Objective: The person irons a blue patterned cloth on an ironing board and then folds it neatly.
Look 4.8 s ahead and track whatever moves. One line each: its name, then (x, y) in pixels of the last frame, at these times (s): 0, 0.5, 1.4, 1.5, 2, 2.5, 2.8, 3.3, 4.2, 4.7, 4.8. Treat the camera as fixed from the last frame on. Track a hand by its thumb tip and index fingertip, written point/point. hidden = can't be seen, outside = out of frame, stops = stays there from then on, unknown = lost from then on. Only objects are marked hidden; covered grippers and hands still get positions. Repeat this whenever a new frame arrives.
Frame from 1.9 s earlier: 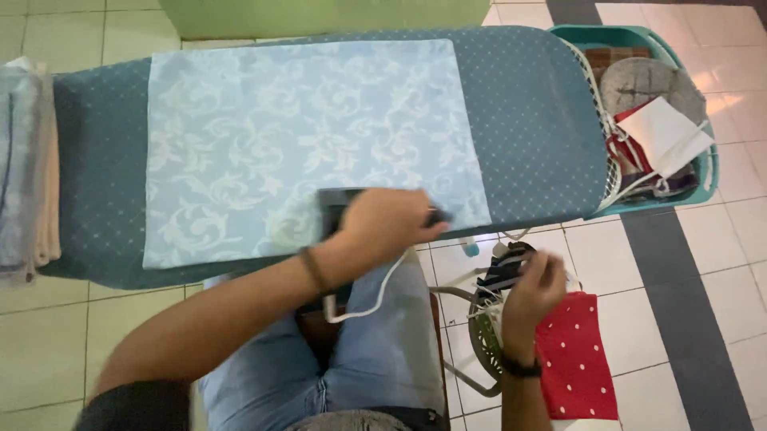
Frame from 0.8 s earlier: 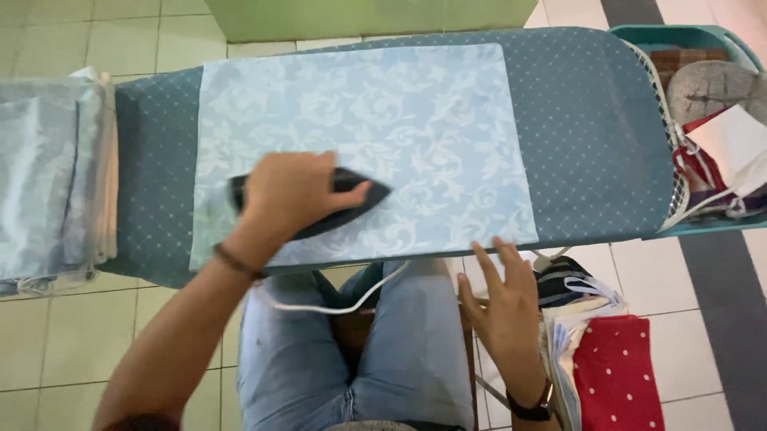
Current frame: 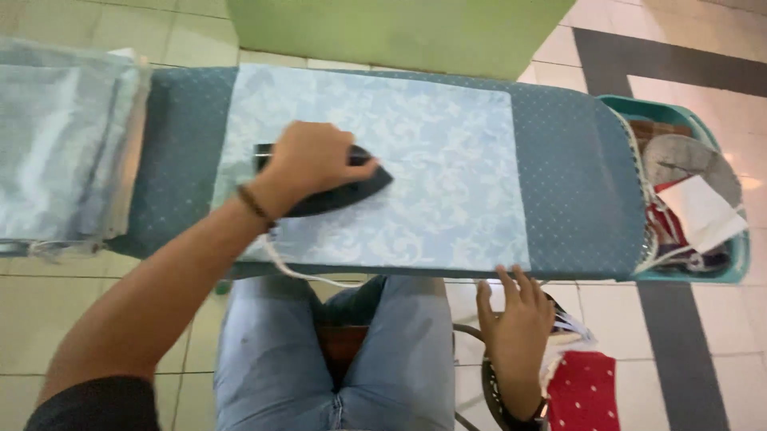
black clothes iron: (321, 180) (301, 169) (318, 152) (269, 148) (353, 142) (426, 131) (276, 116) (362, 112) (279, 106) (424, 103) (451, 105)
left hand: (380, 165)/(332, 165) (357, 157)/(312, 149) (378, 135)/(327, 141) (323, 129)/(267, 132) (412, 132)/(372, 124) (486, 130)/(449, 119) (327, 98)/(277, 97) (417, 103)/(382, 93) (330, 83)/(277, 84) (482, 94)/(442, 89) (513, 94)/(478, 95)
right hand: (483, 286)/(498, 269) (434, 254)/(465, 220) (436, 254)/(470, 218) (434, 259)/(471, 220) stops

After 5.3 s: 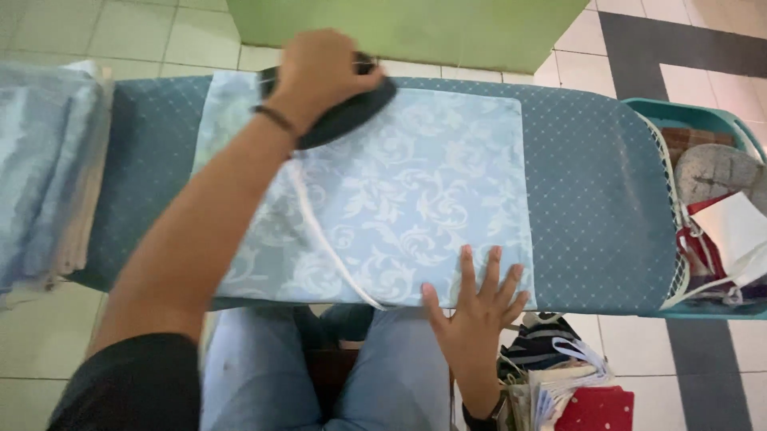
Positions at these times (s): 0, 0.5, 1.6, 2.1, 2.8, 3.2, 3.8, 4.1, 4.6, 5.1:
black clothes iron: (328, 102) (379, 105) (648, 200) (654, 199) (636, 213) stops
light blue floral patterned cloth: (362, 192) (362, 192) (362, 192) (362, 192) (321, 184) (293, 185) (284, 181) (283, 174) (274, 174) (295, 177)
left hand: (387, 69)/(340, 78) (417, 61)/(366, 90) (667, 265)/(625, 233) (681, 274)/(623, 227) (364, 192)/(363, 195) (207, 219)/(212, 216) (232, 125)/(225, 121) (224, 127)/(208, 102) (243, 177)/(209, 178) (231, 237)/(182, 230)
right hand: (426, 289)/(464, 249) (440, 310)/(472, 265) (523, 333)/(556, 309) (514, 291)/(524, 277) (349, 237)/(353, 202) (233, 283)/(200, 255) (239, 273)/(202, 259) (266, 272)/(239, 238) (267, 251)/(270, 233) (359, 85)/(364, 72)

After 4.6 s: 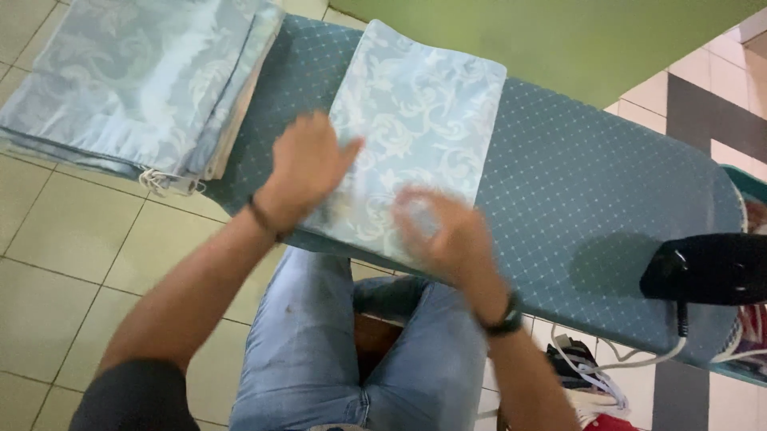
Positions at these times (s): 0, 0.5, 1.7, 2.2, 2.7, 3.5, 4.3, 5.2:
black clothes iron: (709, 269) (709, 269) (709, 269) (709, 269) (709, 269) (709, 269) (709, 269) (690, 265)
light blue floral patterned cloth: (405, 146) (406, 155) (418, 217) (584, 100) (490, 196) stops
left hand: (364, 141)/(325, 134) (344, 194)/(300, 175) (304, 185)/(291, 184) (446, 93)/(439, 88) (384, 261)/(384, 237) (428, 200)/(419, 144) (666, 308)/(664, 241) (758, 281)/(714, 283)
right hand: (399, 216)/(401, 200) (480, 83)/(486, 72) (480, 139)/(480, 136) (709, 217)/(721, 205) (563, 314)/(568, 302) (548, 228)/(579, 203) (503, 343)/(554, 314) unknown

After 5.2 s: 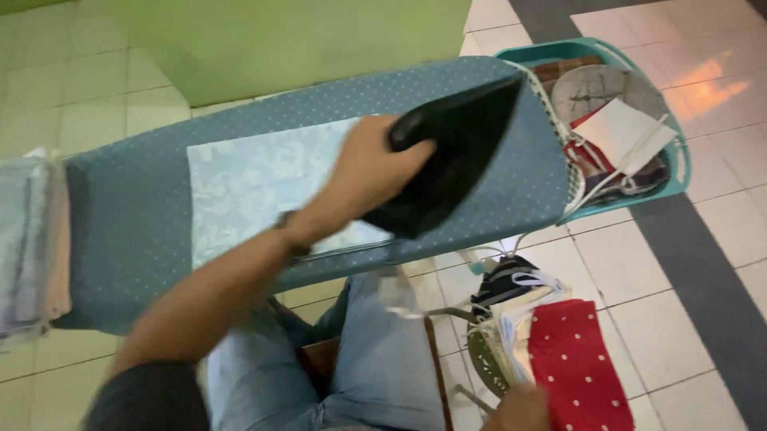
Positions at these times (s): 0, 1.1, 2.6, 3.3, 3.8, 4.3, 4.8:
black clothes iron: (443, 153) (263, 227) (212, 209) (336, 164) (243, 179) (255, 169) (325, 146)
left hand: (431, 146)/(408, 165) (270, 208)/(263, 214) (216, 193)/(200, 197) (346, 145)/(340, 155) (250, 162)/(242, 166) (264, 156)/(259, 156) (343, 129)/(335, 133)

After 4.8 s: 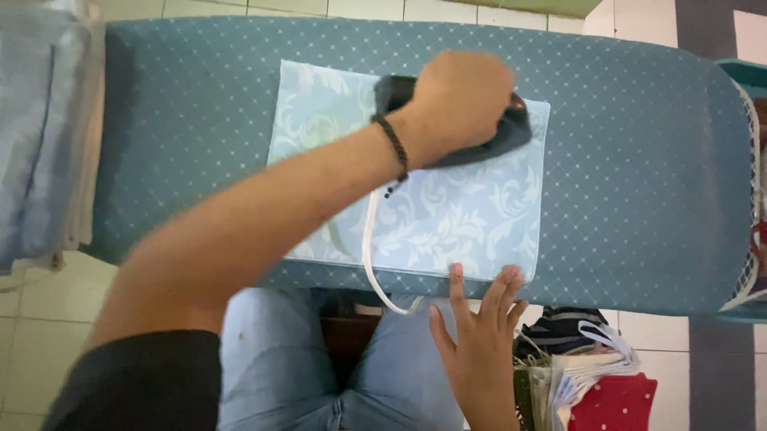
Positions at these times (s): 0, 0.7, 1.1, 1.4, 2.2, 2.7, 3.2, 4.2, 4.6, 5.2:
black clothes iron: (452, 122) (322, 99) (456, 90) (403, 86) (332, 101) (449, 120) (285, 133) (400, 159) (314, 169) (437, 181)
left hand: (488, 109)/(477, 112) (342, 77)/(319, 77) (491, 61)/(482, 68) (422, 58)/(418, 50) (355, 86)/(332, 70) (467, 102)/(462, 108) (296, 114)/(270, 119) (422, 148)/(415, 144) (325, 157)/(301, 160) (460, 167)/(450, 179)

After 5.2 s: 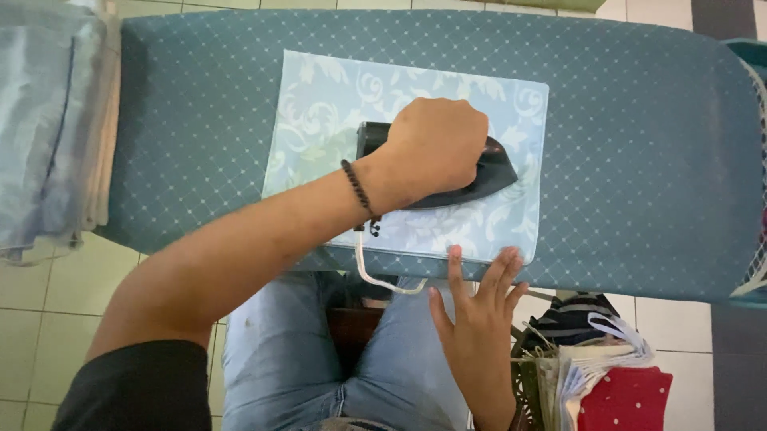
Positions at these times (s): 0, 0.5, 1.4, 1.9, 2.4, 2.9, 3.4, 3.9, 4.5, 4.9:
black clothes iron: (436, 166) (333, 187) (457, 197) (323, 191) (331, 196) (445, 199) (316, 195) (293, 199) (289, 213) (314, 214)
left hand: (458, 152)/(449, 163) (345, 178)/(329, 174) (494, 186)/(480, 198) (340, 186)/(322, 182) (350, 198)/(330, 190) (469, 195)/(465, 204) (331, 199)/(312, 192) (306, 209)/(284, 194) (299, 211)/(274, 203) (336, 216)/(315, 208)
right hand: (431, 293)/(454, 247) (431, 293)/(453, 249) (478, 299)/(513, 259) (478, 300)/(514, 258) (478, 301)/(515, 257) (485, 299)/(541, 259) (482, 302)/(532, 259) (480, 300)/(540, 258) stops

